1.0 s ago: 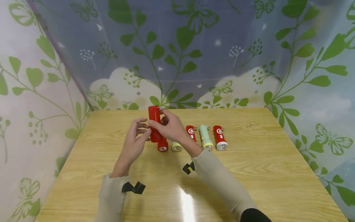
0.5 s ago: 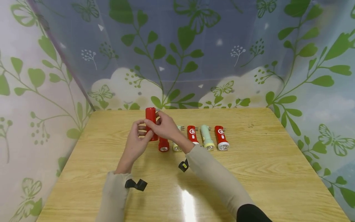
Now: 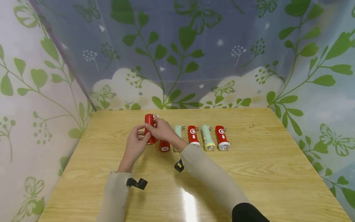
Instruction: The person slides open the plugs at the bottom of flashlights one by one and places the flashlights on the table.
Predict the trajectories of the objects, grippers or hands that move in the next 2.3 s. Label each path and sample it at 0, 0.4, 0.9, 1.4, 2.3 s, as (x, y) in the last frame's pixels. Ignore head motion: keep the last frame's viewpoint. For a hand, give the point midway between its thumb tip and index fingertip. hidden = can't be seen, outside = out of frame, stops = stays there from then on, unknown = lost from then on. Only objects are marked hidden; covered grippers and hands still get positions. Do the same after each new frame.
red flashlight: (150, 129) (150, 133) (150, 135) stops
left hand: (150, 128) (149, 133) (149, 134) stops
right hand: (150, 125) (150, 129) (150, 132) stops

